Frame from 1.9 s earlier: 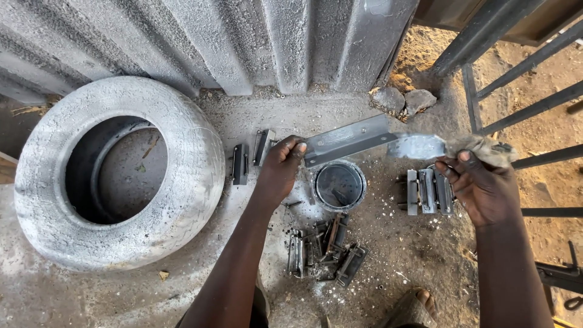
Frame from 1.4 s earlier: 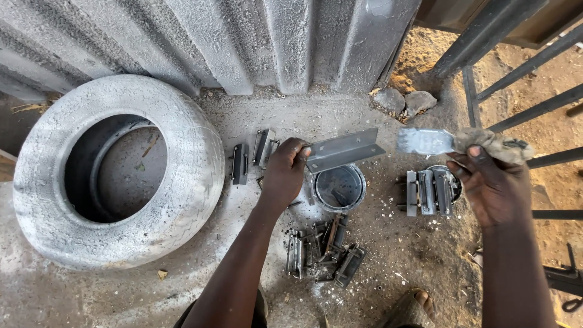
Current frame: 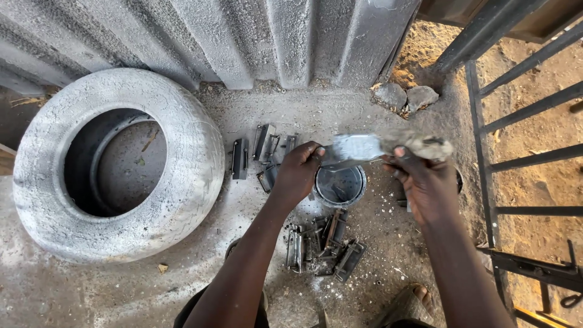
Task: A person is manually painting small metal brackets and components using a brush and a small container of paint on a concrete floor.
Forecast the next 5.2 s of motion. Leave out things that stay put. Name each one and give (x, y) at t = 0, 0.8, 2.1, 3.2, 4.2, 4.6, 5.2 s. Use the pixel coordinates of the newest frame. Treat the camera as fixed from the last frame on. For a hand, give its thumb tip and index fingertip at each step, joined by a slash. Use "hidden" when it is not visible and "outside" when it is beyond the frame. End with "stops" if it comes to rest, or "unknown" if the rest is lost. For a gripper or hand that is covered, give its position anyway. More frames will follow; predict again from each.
paintbrush with rag-wrapped handle: (392, 148) (418, 149) (455, 138) (457, 142) (381, 189) (391, 190) (380, 189)
grey angle bracket with holes: (346, 159) (351, 163) (352, 147) (355, 145) (343, 175) (349, 188) (337, 199)
left hand: (316, 148)/(324, 149) (324, 154)/(328, 161) (309, 157)/(320, 160) (315, 159)/(315, 168) (339, 179)/(334, 179) (347, 182)/(347, 192) (344, 178)/(339, 182)
right hand: (403, 156)/(408, 138) (425, 144)/(439, 137) (463, 141)/(472, 139) (461, 146)/(468, 137) (354, 190)/(349, 187) (366, 190)/(361, 187) (362, 192)/(362, 171)

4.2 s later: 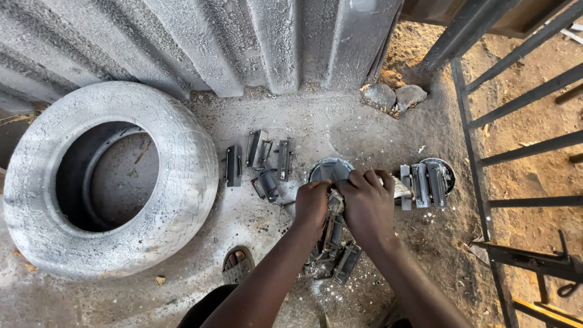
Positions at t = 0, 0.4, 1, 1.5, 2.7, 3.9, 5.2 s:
paintbrush with rag-wrapped handle: (372, 190) (381, 190) (370, 189) hidden (363, 256) (371, 226) (398, 219)
grey angle bracket with holes: (333, 178) (340, 191) (329, 201) (278, 157) (291, 153) (338, 178) (335, 187)
long metal strip with two pins: hidden hidden hidden hidden (332, 220) (353, 184) (378, 182)
left hand: (330, 181)/(326, 181) (338, 184)/(339, 194) (335, 180)/(330, 185) (257, 148)/(259, 146) (259, 140)/(264, 143) (327, 152)/(329, 156) (317, 147)/(323, 153)
right hand: (345, 192)/(339, 189) (356, 191)/(352, 188) (353, 193)/(352, 173) (330, 217)/(327, 204) (337, 228)/(340, 223) (357, 201)/(355, 201) (389, 190)/(386, 189)

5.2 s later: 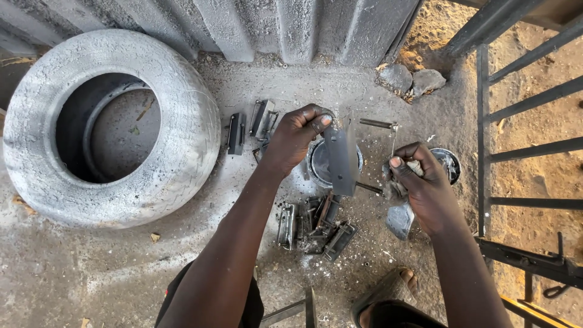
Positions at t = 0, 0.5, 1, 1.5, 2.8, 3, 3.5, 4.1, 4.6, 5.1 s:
paintbrush with rag-wrapped handle: (401, 199) (395, 198) (392, 200) (386, 181) hidden hidden (341, 250) (369, 237) hidden hidden
grey angle bracket with holes: (341, 159) (343, 161) (351, 166) (345, 175) (292, 133) (276, 125) (282, 120) (292, 124) (295, 128) (303, 133)
long metal strip with two pins: (386, 159) (378, 162) (367, 164) (360, 171) (296, 124) (280, 118) (286, 111) (298, 116) (301, 119) (307, 123)
rusty dark bracket assembly: (327, 212) (327, 212) (327, 212) (327, 212) (327, 212) (327, 212) (327, 205) (349, 205) (336, 205) (336, 205)
left hand: (327, 115)/(333, 123) (332, 117)/(338, 124) (342, 128)/(347, 131) (344, 136)/(348, 140) (267, 104)/(271, 104) (245, 101)/(251, 101) (254, 97)/(260, 94) (270, 100)/(277, 107) (271, 106)/(279, 107) (276, 103)/(286, 105)
right hand: (396, 168)/(393, 167) (387, 169)/(385, 171) (371, 172)/(373, 168) (369, 176)/(368, 172) (335, 202)/(335, 196) (326, 212)/(328, 209) (321, 234)/(315, 213) (341, 211)/(345, 207) (309, 238)/(313, 231) (313, 230)/(320, 220)

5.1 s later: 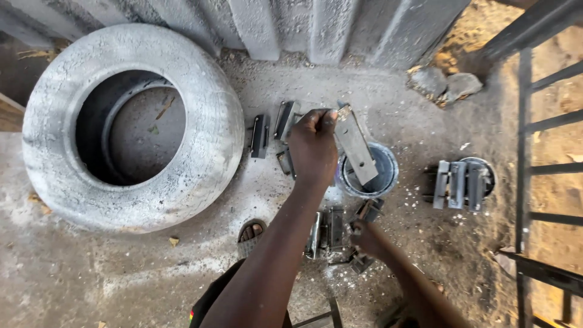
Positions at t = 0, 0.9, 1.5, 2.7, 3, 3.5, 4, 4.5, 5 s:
paintbrush with rag-wrapped handle: hidden (442, 238) (437, 230) (410, 198) (411, 197) (425, 190) (423, 190) (431, 189) (465, 201)
grey angle bracket with holes: (355, 146) (387, 171) (383, 170) (384, 188) (384, 189) (403, 182) (397, 175) (408, 176) (376, 166)
long metal strip with two pins: (361, 135) hidden hidden hidden hidden (420, 176) (418, 172) (415, 169) (385, 173)
short metal strip with two pins: (356, 231) (416, 191) (405, 187) (389, 179) (393, 183) (405, 174) (404, 170) (403, 165) (392, 166)
left hand: (328, 113)/(336, 115) (376, 139)/(378, 145) (370, 136)/(373, 143) (383, 145)/(380, 154) (390, 151)/(386, 158) (402, 180)/(391, 183) (394, 181)/(382, 183) (399, 191)/(384, 174) (368, 184)/(367, 157)
right hand: (344, 241)/(349, 230) (426, 207)/(417, 195) (409, 203)/(400, 191) (381, 191)/(399, 181) (382, 194)/(401, 186) (400, 187)/(423, 184) (401, 189)/(409, 184) (407, 187)/(412, 187) (473, 190)/(462, 183)

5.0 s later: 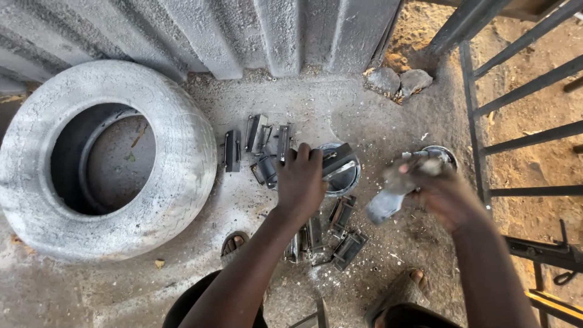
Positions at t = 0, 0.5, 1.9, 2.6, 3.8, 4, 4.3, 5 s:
paintbrush with rag-wrapped handle: (403, 185) (424, 153) (340, 165) (347, 164) (428, 158) (423, 155) (434, 155) (425, 150)
grey angle bracket with holes: (328, 164) (334, 170) (307, 138) (306, 137) (325, 158) (340, 167) (349, 165) (342, 158)
long metal strip with two pins: (337, 169) hidden (315, 145) (314, 145) hidden hidden hidden hidden
short metal strip with two pins: (342, 162) (335, 164) (303, 132) (303, 132) (329, 150) (346, 162) (355, 161) (347, 156)
left hand: (324, 182)/(318, 158) (322, 174)/(324, 163) (305, 160)/(295, 142) (304, 160)/(292, 143) (308, 163)/(320, 153) (333, 169)/(336, 163) (335, 168)/(346, 164) (327, 165)/(339, 158)
right hand: (406, 174)/(399, 169) (429, 148)/(437, 154) (341, 165)/(338, 171) (349, 164)/(350, 167) (456, 153)/(443, 152) (450, 142)/(448, 154) (453, 141)/(448, 156) (443, 140)/(440, 147)

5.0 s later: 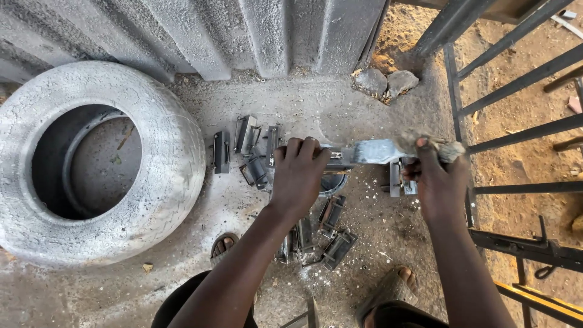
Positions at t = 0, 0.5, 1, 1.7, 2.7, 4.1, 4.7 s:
paintbrush with rag-wrapped handle: (407, 150) (414, 149) (400, 152) (410, 134) (438, 118) (403, 133) (407, 130)
short metal strip with two pins: (332, 156) (338, 164) (331, 154) (318, 155) (310, 161) stops
left hand: (313, 165)/(324, 158) (305, 175)/(333, 158) (313, 163)/(323, 155) (325, 172)/(312, 147) (314, 149)/(326, 161) (320, 149)/(327, 156) (318, 149)/(325, 151)
right hand: (424, 140)/(422, 147) (424, 142)/(424, 146) (410, 148)/(409, 149) (428, 138)/(422, 135) (461, 127)/(458, 138) (421, 129)/(418, 138) (428, 125)/(425, 129)

